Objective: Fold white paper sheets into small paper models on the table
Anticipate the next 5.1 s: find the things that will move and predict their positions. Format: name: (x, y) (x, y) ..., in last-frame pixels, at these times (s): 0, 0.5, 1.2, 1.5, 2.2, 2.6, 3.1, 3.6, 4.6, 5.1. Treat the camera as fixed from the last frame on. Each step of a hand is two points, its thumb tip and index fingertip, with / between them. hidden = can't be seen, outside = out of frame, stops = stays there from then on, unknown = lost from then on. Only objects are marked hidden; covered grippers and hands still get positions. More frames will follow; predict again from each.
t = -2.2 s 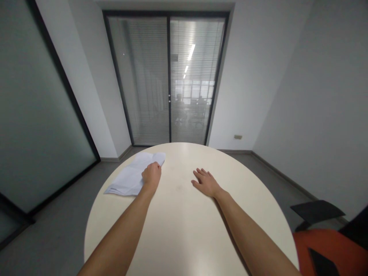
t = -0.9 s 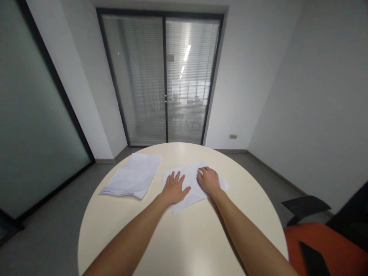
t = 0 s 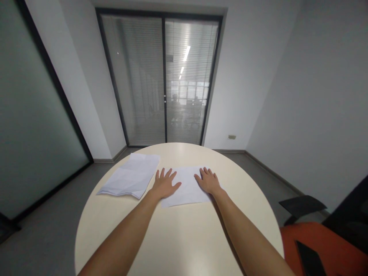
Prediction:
left hand: (180, 182)/(176, 173) (172, 180)/(170, 170) (181, 185)/(183, 178) (182, 186)/(182, 177) (178, 181)/(174, 173) (178, 181)/(174, 173) (180, 182)/(179, 173) (182, 184)/(180, 175) (178, 180)/(174, 175) (179, 182)/(178, 173)
right hand: (196, 175)/(200, 169) (190, 178)/(195, 171) (182, 178)/(182, 171) (195, 175)/(199, 169) (185, 180)/(190, 171) (195, 174)/(198, 167) (185, 184)/(186, 173) (191, 179)/(194, 171) (193, 178)/(192, 175) (189, 181)/(188, 176)

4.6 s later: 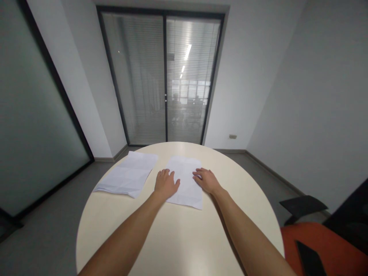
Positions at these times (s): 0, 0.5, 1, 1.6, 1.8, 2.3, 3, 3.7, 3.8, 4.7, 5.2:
white paper sheet: (184, 182) (184, 182) (185, 183) (185, 182) (186, 181) (186, 178) (185, 169) (181, 177) (181, 180) (186, 184) (186, 186)
left hand: (178, 179)/(174, 174) (180, 181)/(179, 172) (179, 181)/(179, 171) (178, 178)/(179, 172) (177, 176)/(178, 173) (170, 172)/(175, 171) (169, 162)/(170, 164) (166, 169)/(164, 167) (166, 171)/(165, 166) (183, 185)/(183, 176) (183, 185)/(185, 178)
right hand: (194, 177)/(193, 174) (190, 180)/(189, 175) (190, 179)/(189, 174) (191, 175)/(191, 177) (193, 174)/(192, 175) (201, 174)/(200, 175) (203, 166)/(202, 167) (200, 186)/(201, 184) (202, 187)/(199, 185) (187, 182)/(188, 173) (186, 185)/(188, 173)

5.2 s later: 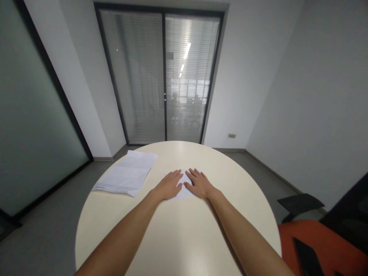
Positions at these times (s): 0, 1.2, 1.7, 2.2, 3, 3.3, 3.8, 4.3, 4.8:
white paper sheet: (184, 185) (182, 181) (184, 176) (184, 174) (187, 186) (187, 182) (185, 177) (186, 176) (186, 174)
left hand: (181, 184)/(183, 176) (179, 181)/(179, 172) (182, 183)/(184, 176) (186, 189)/(186, 180) (183, 191)/(187, 182) (184, 186)/(184, 178) (181, 183)/(184, 178) (184, 196)/(184, 183) (183, 192)/(182, 181)
right hand: (184, 183)/(186, 171) (187, 176)/(185, 170) (188, 179)/(187, 172) (191, 177)/(189, 172) (189, 180)/(188, 171) (189, 177)/(188, 171) (188, 181)/(186, 173) (190, 180)/(188, 172) (190, 183)/(185, 183)

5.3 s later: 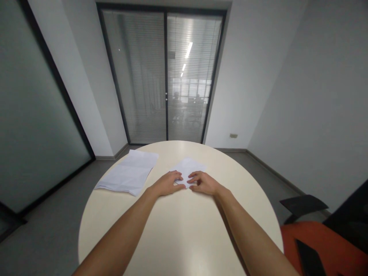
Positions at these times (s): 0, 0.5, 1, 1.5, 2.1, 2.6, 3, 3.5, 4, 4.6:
left hand: (185, 186)/(184, 180) (183, 189)/(183, 182) (183, 189)/(183, 181) (183, 189)/(183, 182) (183, 183)/(183, 180) (181, 181)/(183, 179) (179, 175)/(179, 178) (178, 174)/(177, 177) stops
right hand: (191, 188)/(187, 184) (190, 187)/(188, 184) (190, 188)/(187, 183) (190, 187)/(187, 183) (190, 187)/(187, 184) (189, 180)/(189, 184) (189, 180)/(190, 182) (192, 175)/(189, 172) (191, 178)/(187, 174) (187, 181)/(184, 179)

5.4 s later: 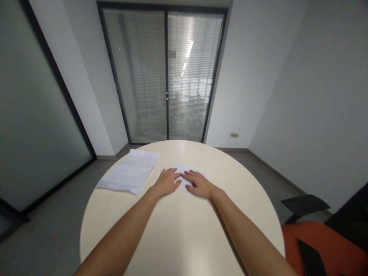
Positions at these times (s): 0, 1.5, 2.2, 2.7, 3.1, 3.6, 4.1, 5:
white paper sheet: (184, 179) (184, 178) (184, 177) (185, 175) (185, 175) (185, 174) (185, 173) (185, 171)
left hand: (180, 180)/(182, 174) (178, 181)/(179, 172) (176, 182)/(181, 175) (178, 181)/(183, 176) (181, 184)/(183, 177) (182, 185)/(182, 180) (181, 183)/(181, 180) (180, 181)/(181, 183)
right hand: (186, 187)/(182, 174) (187, 187)/(185, 173) (188, 188)/(186, 175) (190, 186)/(187, 178) (190, 185)/(188, 181) (193, 181)/(192, 182) (194, 183)/(190, 183) (192, 185)/(189, 185)

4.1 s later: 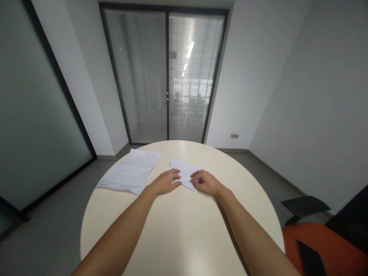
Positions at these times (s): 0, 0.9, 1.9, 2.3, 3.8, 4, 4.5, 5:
right hand: (194, 183)/(189, 183) (192, 185)/(189, 185) (192, 174)/(193, 178) (194, 174)/(194, 178) (194, 176)/(190, 173) stops

